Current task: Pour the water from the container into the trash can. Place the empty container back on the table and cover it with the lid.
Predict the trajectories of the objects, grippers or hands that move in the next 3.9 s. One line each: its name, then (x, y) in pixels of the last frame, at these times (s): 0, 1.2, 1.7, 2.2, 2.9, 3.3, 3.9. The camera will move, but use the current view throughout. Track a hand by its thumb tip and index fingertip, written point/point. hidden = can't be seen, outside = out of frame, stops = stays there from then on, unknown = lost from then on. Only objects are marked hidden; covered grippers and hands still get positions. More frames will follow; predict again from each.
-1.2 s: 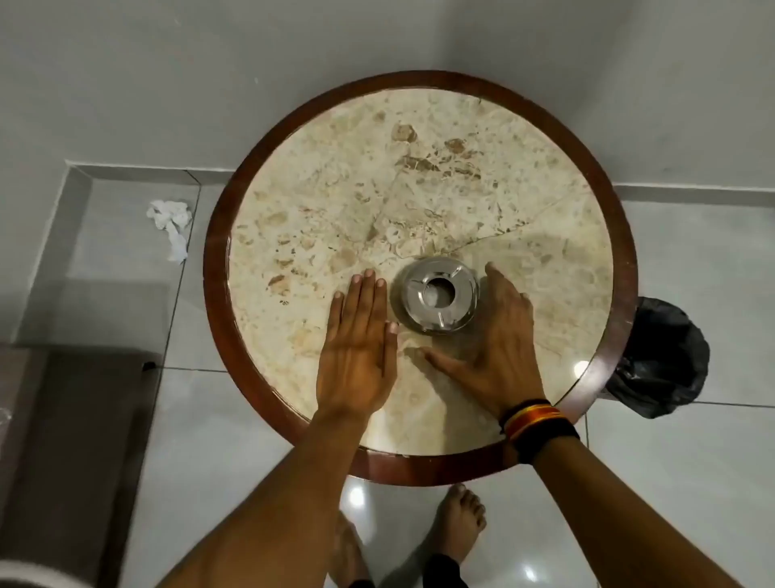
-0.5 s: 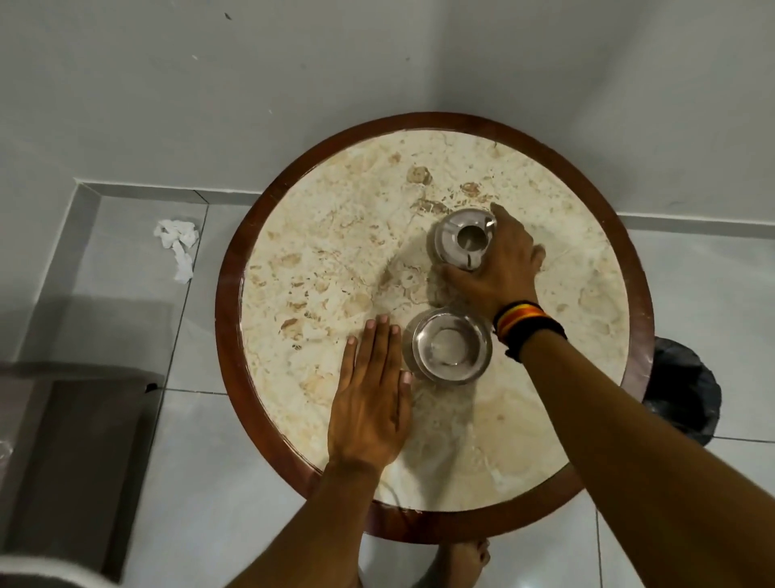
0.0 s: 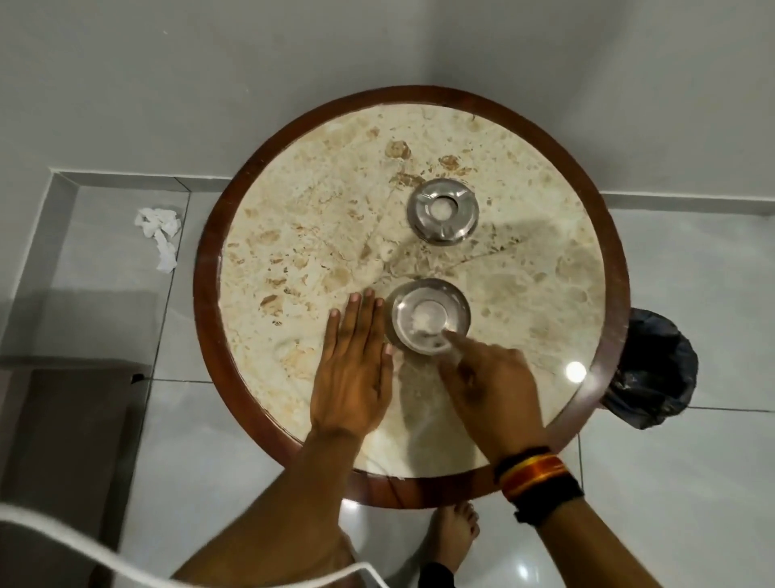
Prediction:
round steel lid with center hole: (443, 211) (443, 211) (443, 211) (443, 211) (427, 209) (429, 229) (433, 222)
shallow steel container: (429, 316) (632, 373) (701, 281) (437, 308) (431, 310) stops
right hand: (444, 353)/(443, 328) (644, 395)/(637, 382) (715, 321)/(697, 327) (449, 354)/(449, 348) (412, 228)/(451, 172) (395, 245)/(453, 191) (402, 254)/(432, 195)

